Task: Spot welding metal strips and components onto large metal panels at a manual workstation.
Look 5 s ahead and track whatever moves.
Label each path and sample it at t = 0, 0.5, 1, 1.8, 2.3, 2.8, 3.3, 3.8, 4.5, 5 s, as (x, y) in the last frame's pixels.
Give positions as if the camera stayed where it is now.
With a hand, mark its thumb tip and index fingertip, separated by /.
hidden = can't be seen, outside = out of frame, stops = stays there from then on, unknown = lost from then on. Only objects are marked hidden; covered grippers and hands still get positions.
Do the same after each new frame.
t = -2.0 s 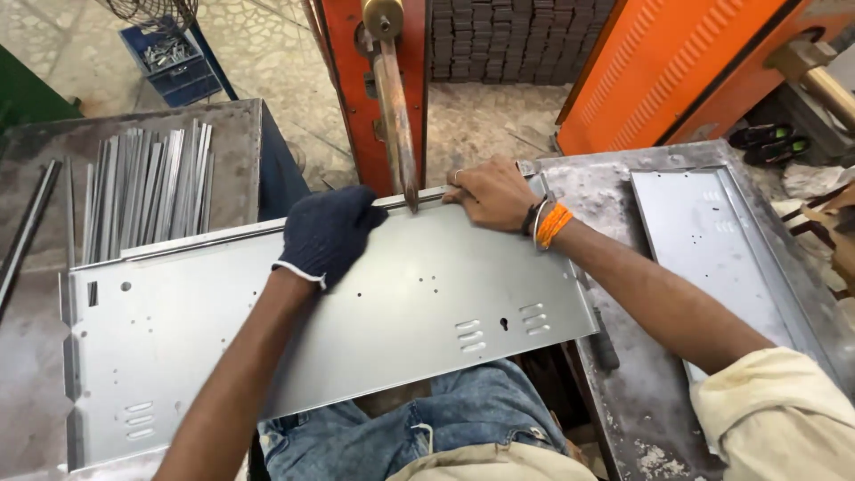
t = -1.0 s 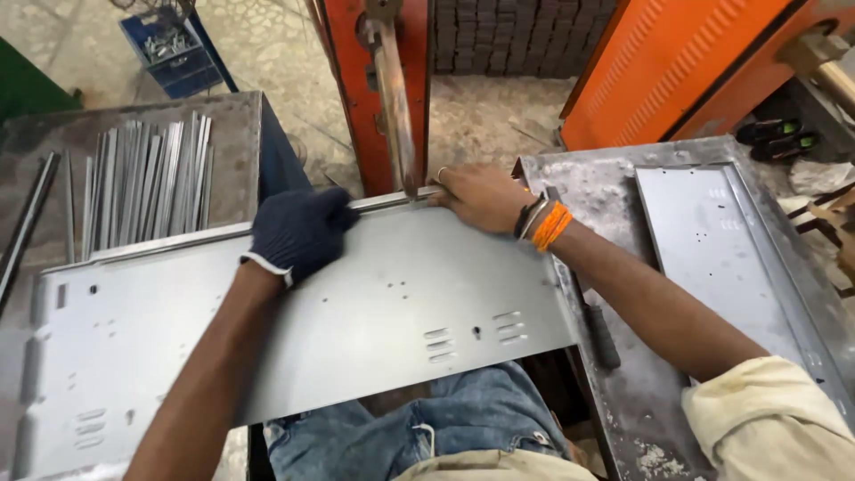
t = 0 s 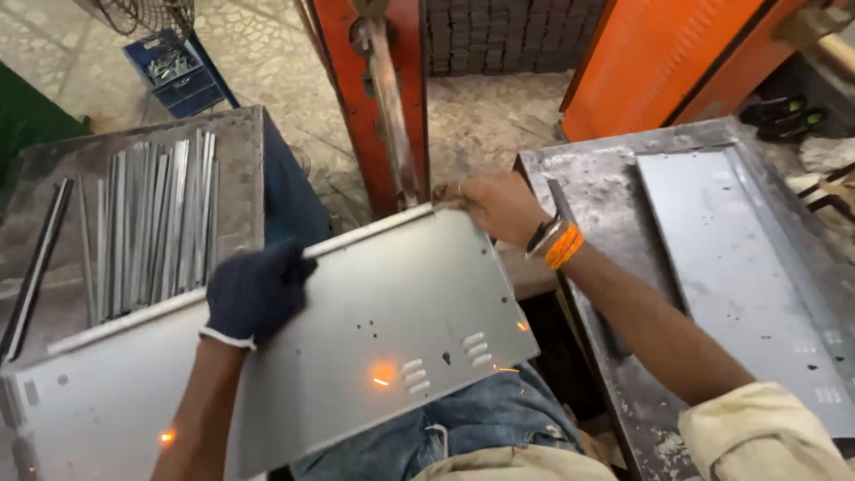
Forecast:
louvered steel panel: (274, 374) (385, 385) (386, 394) (340, 397) outside (172, 443) stops
louvered steel panel: (741, 287) (741, 287) (741, 287) (741, 287) (741, 287) (741, 287) (741, 287) outside (814, 227) (506, 223)
long metal spacer bar: (254, 274) (357, 338) (365, 344) (546, 289) (407, 335) (448, 337) (712, 320) (717, 313) (762, 256) (566, 199)
thin metal strip: (254, 281) (357, 343) (359, 352) (252, 400) (187, 416) (116, 432) stops
left hand: (314, 267)/(302, 264) (413, 321)/(406, 308) (414, 347)/(400, 327) (284, 359)/(287, 357) outside (426, 334)/(436, 333) (588, 320)/(591, 311) (627, 313)/(626, 310) (603, 295)/(604, 261) (430, 308)/(415, 268)
right hand: (464, 205)/(457, 201) (488, 320)/(478, 282) (479, 304)/(474, 289) (580, 313)/(594, 307) (446, 354)/(455, 352) (487, 372)/(499, 367) (695, 307)/(703, 303) (692, 305)/(702, 299) (753, 268)/(740, 273) (553, 242)/(547, 218)

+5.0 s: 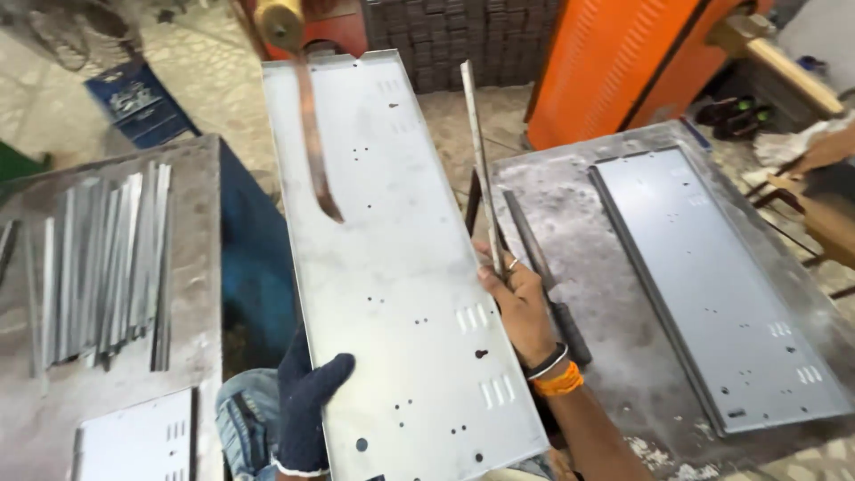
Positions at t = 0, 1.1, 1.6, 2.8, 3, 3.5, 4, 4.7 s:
louvered steel panel: (394, 274) (331, 285) (327, 281) (184, 265) (212, 273) (265, 273) (283, 276) (304, 287)
long metal spacer bar: (492, 227) (320, 213) (342, 185) (374, 182) (371, 186) (367, 184) (353, 185) (351, 189)
thin metal strip: hidden hidden hidden (184, 334) (182, 336) (193, 350) (177, 395) (59, 409)
left hand: (348, 356)/(338, 310) (223, 317)/(184, 235) (192, 239)/(194, 230) (186, 365)/(185, 372) (188, 361)/(185, 366) (192, 366)/(185, 372) (173, 410)/(191, 398) outside
right hand: (481, 272)/(475, 247) (349, 209)/(361, 195) (356, 185)/(379, 181) (385, 193)/(399, 186) (377, 194)/(390, 190) (371, 192)/(386, 187) (363, 191)/(377, 184) (355, 194)/(370, 183)

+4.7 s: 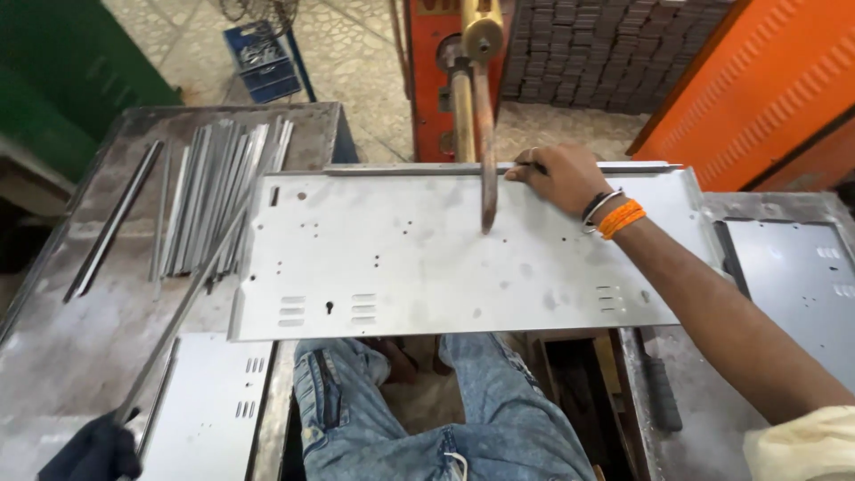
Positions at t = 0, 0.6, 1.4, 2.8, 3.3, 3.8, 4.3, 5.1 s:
louvered steel panel: (481, 251) (482, 238) (479, 234) (461, 254) (488, 257) (489, 249) (482, 246) (478, 246)
long metal spacer bar: (501, 168) (496, 156) (493, 152) (484, 164) (487, 159) (489, 161) (480, 163) (469, 164)
thin metal strip: (184, 307) (232, 340) hidden hidden hidden hidden hidden hidden
thin metal strip: hidden (248, 262) (244, 274) hidden (482, 168) (489, 170) (485, 172) (477, 173)
left hand: (126, 415)/(142, 407) (246, 360)/(243, 361) (228, 330)/(239, 333) unknown
right hand: (507, 175)/(518, 167) (508, 160)/(518, 160) (510, 156)/(519, 158) (498, 165)/(513, 162) (499, 160)/(518, 163) (504, 168)/(508, 156) (506, 163)/(506, 159) (513, 165)/(521, 171)

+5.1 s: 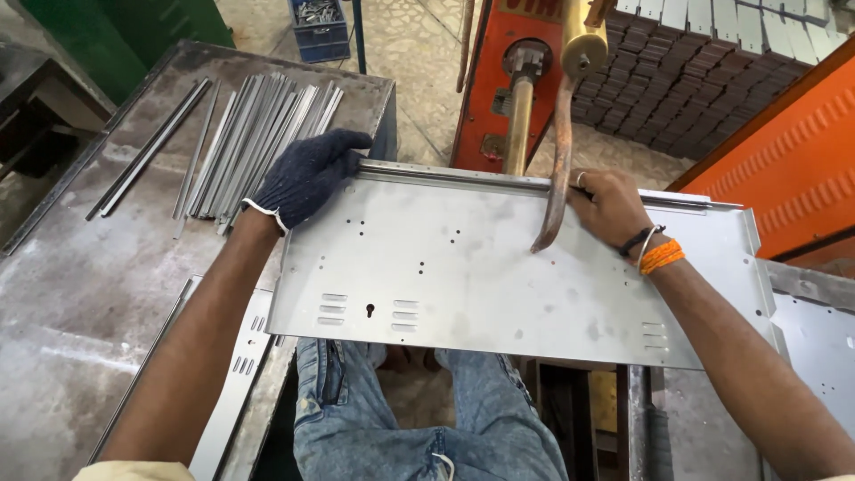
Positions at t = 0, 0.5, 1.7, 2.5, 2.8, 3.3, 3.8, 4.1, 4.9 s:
louvered steel panel: (521, 267) (528, 269) (515, 326) (598, 348) (605, 347) (671, 346) (695, 348) (678, 344) (459, 303)
long metal spacer bar: (532, 183) (541, 184) (538, 228) (620, 248) (621, 255) (662, 248) (694, 249) (680, 248) (487, 215)
thin metal strip: (532, 191) (541, 192) (536, 235) (617, 256) (619, 261) (661, 256) (693, 257) (679, 256) (484, 221)
left hand: (357, 156)/(366, 142) (368, 168)/(373, 155) (358, 218)/(362, 207) (446, 231)/(447, 224) (447, 234)/(448, 228) (496, 199)/(499, 185) (504, 197)/(518, 182) (511, 207)/(513, 192) (464, 236)/(460, 204)
right hand: (572, 192)/(578, 200) (569, 190)/(571, 194) (565, 237)/(580, 242) (631, 261)/(651, 255) (629, 263)/(652, 262) (664, 258)/(714, 272) (690, 259)/(737, 272) (674, 260)/(709, 263) (577, 237)/(609, 252)

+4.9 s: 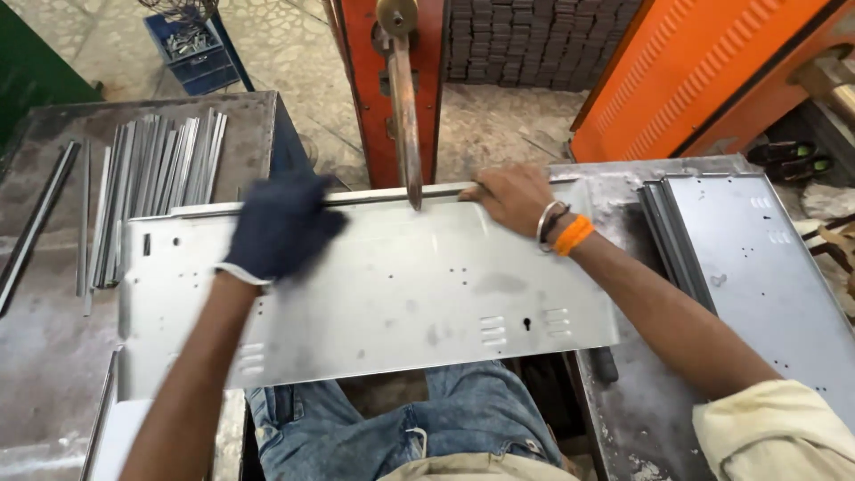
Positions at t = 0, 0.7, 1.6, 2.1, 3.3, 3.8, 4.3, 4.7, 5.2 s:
louvered steel panel: (367, 287) (348, 294) (277, 306) (270, 328) (323, 434) (337, 434) outside outside (210, 360)
long metal spacer bar: (367, 195) (316, 215) (238, 237) (245, 240) (350, 341) (432, 315) (410, 282) (374, 329) (400, 309)
thin metal strip: (367, 202) (327, 217) (249, 236) (253, 245) (336, 356) (345, 353) outside outside (70, 413)
left hand: (346, 222)/(334, 192) (380, 215)/(360, 216) (312, 233)/(285, 233) (317, 240)/(292, 243) (406, 358)/(387, 325) (395, 351)/(374, 332) (165, 408)/(168, 396) outside/(6, 480) (384, 298)/(402, 292)
right hand: (462, 192)/(496, 196) (458, 197)/(474, 196) (459, 205)/(448, 199) (451, 200)/(449, 197) (453, 331)/(451, 298) (473, 318)/(487, 304) (493, 324)/(498, 320) (419, 338)/(432, 334) (447, 338)/(466, 334)

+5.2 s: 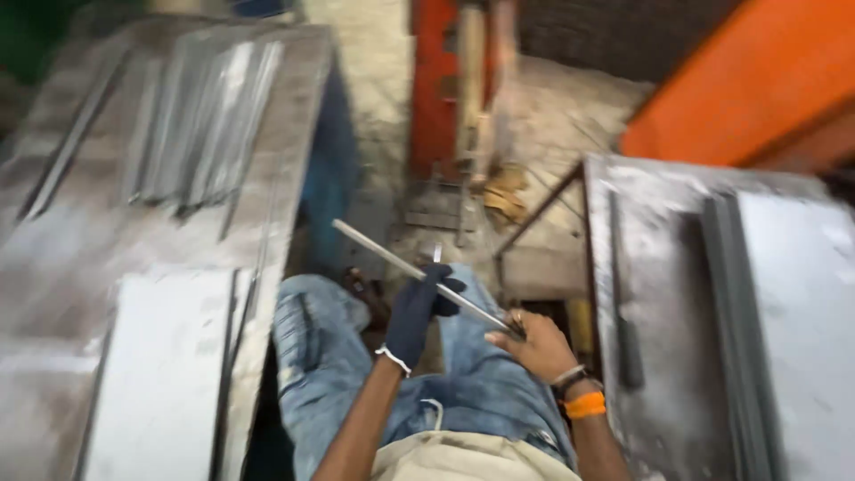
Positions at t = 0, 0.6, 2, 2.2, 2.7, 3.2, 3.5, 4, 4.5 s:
louvered steel panel: (802, 334) outside (684, 251) (638, 256) (557, 222) (552, 221) (514, 230) (482, 227) (484, 209)
long metal spacer bar: (448, 294) (769, 368) (709, 205) (672, 213) (666, 220) (546, 170) (487, 144) (539, 146) (545, 147)
thin metal strip: (263, 240) (263, 240) (263, 240) (263, 240) (263, 240) (263, 240) (263, 240) (263, 240) (280, 224)
left hand: (435, 280)/(452, 277) (643, 326)/(648, 322) (550, 261)/(548, 226) (503, 262)/(505, 226) (419, 207)/(400, 181) (390, 221)/(392, 123) (374, 164)/(375, 136) (211, 61)/(214, 54) (272, 257)/(265, 260)
right hand: (491, 335)/(509, 335) (756, 343)/(780, 338) (660, 250)/(666, 229) (623, 252)/(629, 231) (708, 236)/(678, 245) (553, 179)/(562, 171) (508, 146)/(531, 118) (555, 156)/(558, 152) (557, 158)/(567, 159)

